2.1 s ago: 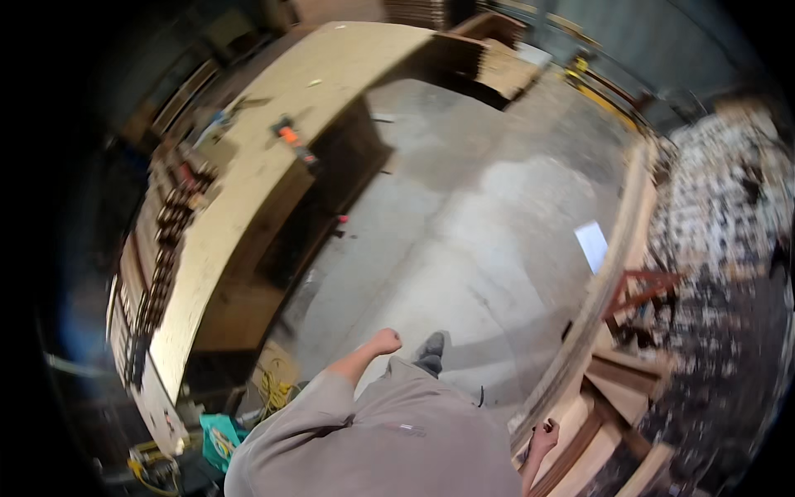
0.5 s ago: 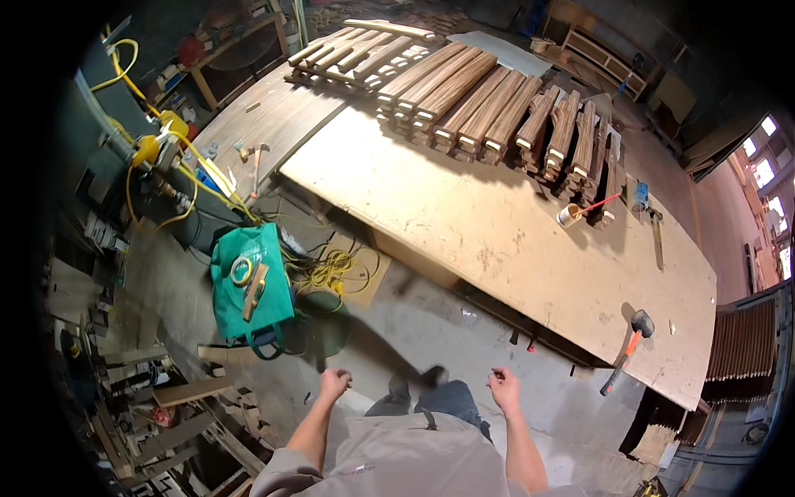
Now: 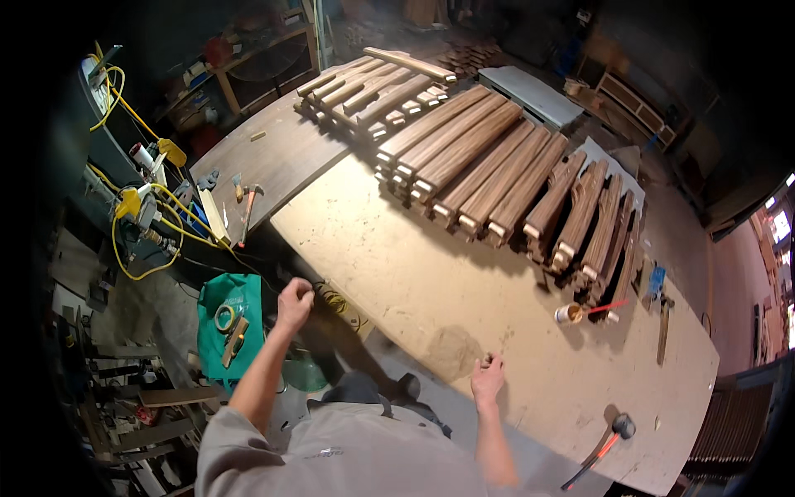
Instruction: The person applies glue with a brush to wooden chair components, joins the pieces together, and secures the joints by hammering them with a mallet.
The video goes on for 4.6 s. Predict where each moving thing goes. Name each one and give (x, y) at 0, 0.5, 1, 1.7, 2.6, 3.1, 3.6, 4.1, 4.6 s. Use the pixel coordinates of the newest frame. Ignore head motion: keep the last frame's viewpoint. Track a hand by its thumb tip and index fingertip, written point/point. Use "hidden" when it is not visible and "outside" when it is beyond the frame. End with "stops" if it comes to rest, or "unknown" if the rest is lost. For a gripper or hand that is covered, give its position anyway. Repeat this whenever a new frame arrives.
wooden chair leg with mortise: (410, 65) (410, 65) (404, 60) (412, 70) (428, 151) (466, 300) (469, 314) (464, 315) (476, 317)
wooden chair leg with mortise: (604, 226) (604, 226) (604, 226) (604, 226) (604, 226) (604, 226) (604, 226) (603, 219) (626, 226)
left hand: (310, 292)/(309, 290) (419, 96)/(418, 101) (420, 72)/(424, 80) (423, 84)/(423, 87) (432, 253)/(441, 240) (427, 319)/(439, 302) (437, 306)/(449, 295) (427, 296)/(438, 289) (429, 293)/(440, 285)
right hand: (479, 361)/(491, 354) (476, 344)/(486, 351) (468, 338)/(481, 350) (475, 341)/(484, 352) (450, 241)/(487, 217) (482, 354)/(494, 341) (526, 315)/(539, 309) (586, 246)/(607, 245) (604, 277)/(604, 264)

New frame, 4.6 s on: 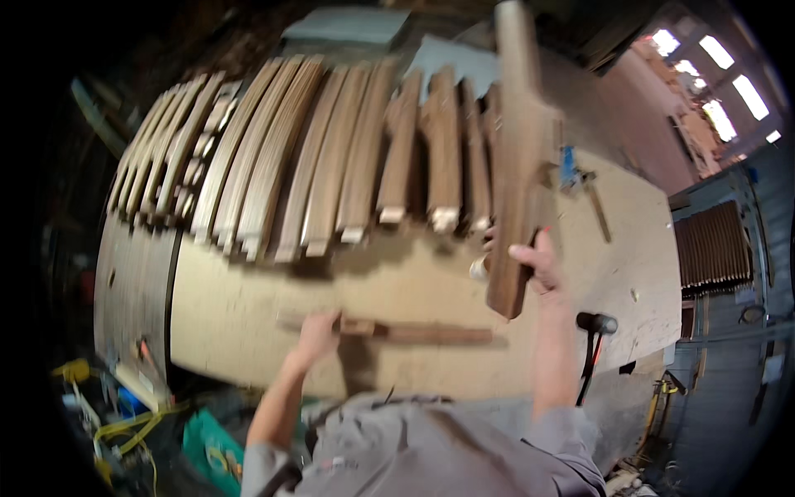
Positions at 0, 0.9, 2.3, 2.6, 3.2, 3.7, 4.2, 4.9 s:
wooden chair leg with mortise: (395, 332) (381, 347) (404, 343) (410, 345) (444, 323) (467, 310) stops
wooden chair leg with mortise: (519, 162) (386, 320) (409, 327) (412, 330) (449, 306) (472, 292) stops
red-handled glue brush: (527, 245) (527, 245) (527, 245) (527, 245) (525, 274) (515, 279) (506, 279) (523, 274)
small white glue cup: (481, 268) (481, 268) (481, 268) (481, 268) (502, 258) (479, 266) stops
left hand: (337, 329)/(342, 314) (342, 328)/(336, 306) (384, 346)/(380, 309) (376, 343)/(378, 316) (418, 323)/(419, 292) (440, 307)/(456, 271) (445, 304)/(462, 267) (444, 307)/(465, 268)
right hand: (515, 244)/(508, 218) (416, 349)/(410, 335) (421, 345)/(426, 316) (473, 317)/(480, 304) (513, 270)/(514, 270) (495, 281)/(495, 281) (490, 281)/(490, 279) (513, 275)/(511, 279)

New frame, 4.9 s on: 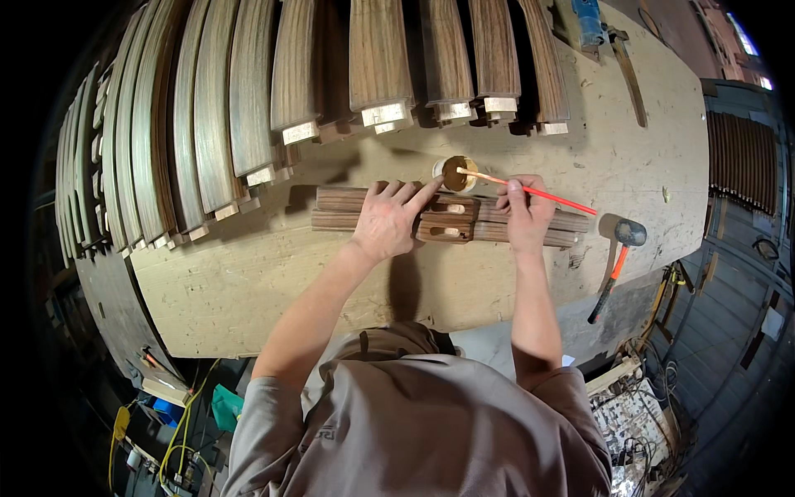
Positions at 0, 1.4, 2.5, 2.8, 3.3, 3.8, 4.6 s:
red-handled glue brush: (527, 190) (502, 244) (538, 200) (504, 199) (523, 184) (522, 243) (490, 257)
left hand: (417, 229)/(437, 175) (425, 230)/(421, 190) (425, 234)/(436, 170) (424, 232)/(440, 174) stops
right hand: (512, 180)/(509, 185) (486, 229)/(487, 230) (515, 194)/(513, 192) (482, 190)/(481, 186) (516, 177)/(510, 178) (538, 234)/(532, 239) (467, 251)/(468, 245)

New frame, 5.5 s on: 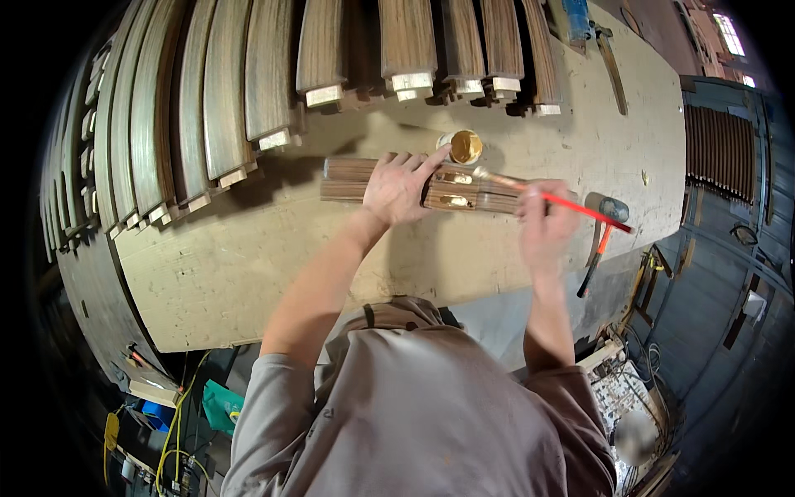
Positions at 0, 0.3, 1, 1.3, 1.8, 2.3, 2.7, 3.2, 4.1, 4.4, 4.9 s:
wooden chair leg with mortise: (450, 199) (439, 208) (355, 260) (359, 276) (362, 282) stops
wooden chair leg with mortise: (453, 179) (439, 186) (358, 232) (363, 236) (361, 243) stops
red-handled glue brush: (553, 199) (515, 127) (515, 127) (515, 127) (524, 122) (546, 154) (465, 255) (262, 322) (309, 325) (295, 306) (298, 298)
curved wooden rail with tenons: (152, 94) (152, 94) (152, 94) (153, 74) (176, 58) (199, 111) (216, 125) (220, 129) (227, 137) (214, 156) (221, 157)
left hand: (438, 207)/(444, 145) (413, 212)/(414, 174) (313, 280)/(301, 234) (180, 166)/(148, 163) (201, 179)/(158, 168) (219, 193)/(220, 192) (225, 196)/(245, 185) (227, 196)/(251, 182) (216, 196)/(250, 176) (193, 197)/(236, 187) (205, 191)/(246, 187)
right hand: (527, 187)/(526, 189) (498, 177)/(508, 154) (427, 245)/(412, 206) (418, 273)/(407, 228) (501, 122)/(508, 123) (540, 135)/(534, 141) (496, 211)/(492, 214) (294, 259)/(305, 254) (370, 260)/(374, 262) (348, 246)/(350, 254) (336, 244)/(341, 252)

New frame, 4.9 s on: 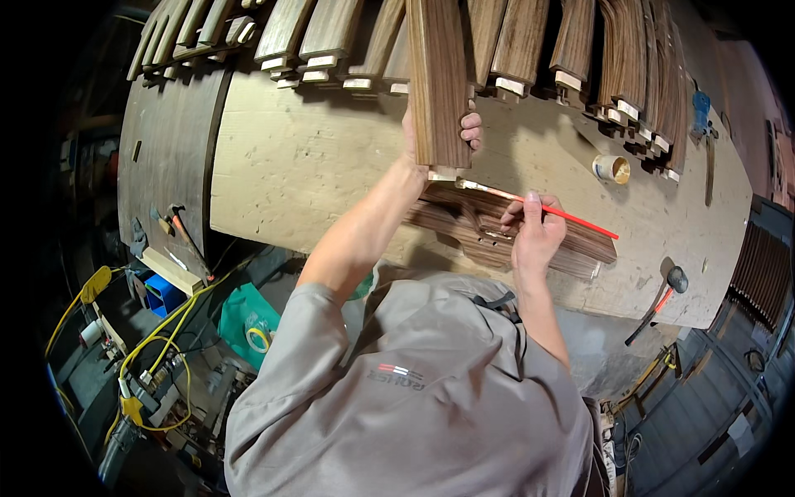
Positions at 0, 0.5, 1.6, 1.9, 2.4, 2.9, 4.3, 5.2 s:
red-handled glue brush: (540, 206) (552, 214) (604, 235) (624, 144) (537, 23) (539, 28) (535, 55) (659, 153)
curved wooden rail with tenons: (437, 68) (433, 66) (369, 112) (376, 151) (389, 132) (390, 126) (377, 117) (216, 122)
left hand: (411, 85)/(467, 104) (408, 81)/(463, 95) (363, 181)/(319, 145) (379, 192)/(338, 158) (399, 169)/(359, 130) (398, 174)/(358, 128) (370, 147)/(359, 140) (264, 150)/(211, 102)
right hand: (535, 191)/(529, 201) (549, 201)/(544, 208) (605, 222)/(599, 226) (617, 124)/(611, 130) (505, 7)/(513, 17) (504, 12)/(512, 20) (495, 28)/(502, 34) (611, 198)/(618, 195)

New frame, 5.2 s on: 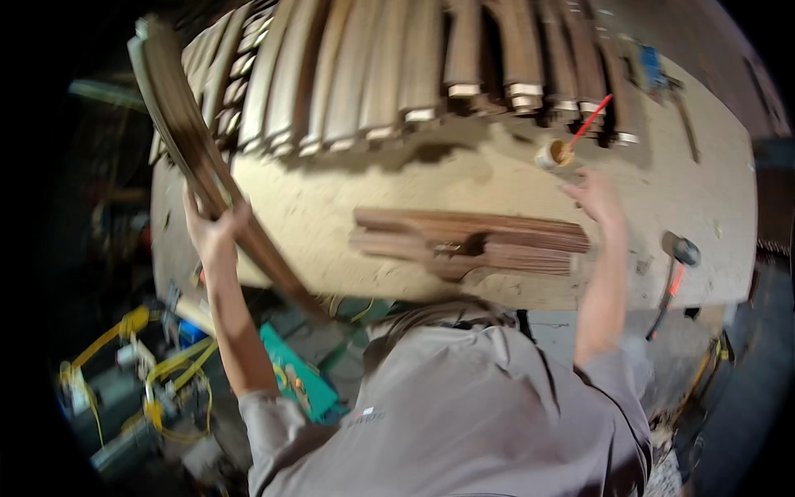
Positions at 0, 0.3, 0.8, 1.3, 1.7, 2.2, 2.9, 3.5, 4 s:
wooden chair leg with mortise: (472, 227) (472, 227) (472, 227) (472, 227) (467, 223) (471, 197) (476, 199) (478, 225) (471, 222)
curved wooden rail with tenons: (214, 186) (294, 206) (585, 172) (698, 197) (708, 249) (685, 233) (655, 180) (663, 204) (667, 241)
left hand: (243, 202)/(209, 174) (159, 248)/(179, 169) (420, 152)/(447, 149) (446, 266)/(440, 247) (439, 266)/(434, 212) (441, 210)/(433, 184) (444, 213)/(443, 183) (440, 234)/(447, 204) (435, 245)/(443, 197)
right hand: (566, 186)/(577, 182) (569, 233)/(560, 226) (516, 233)/(529, 188) (760, 234)/(760, 208) unknown

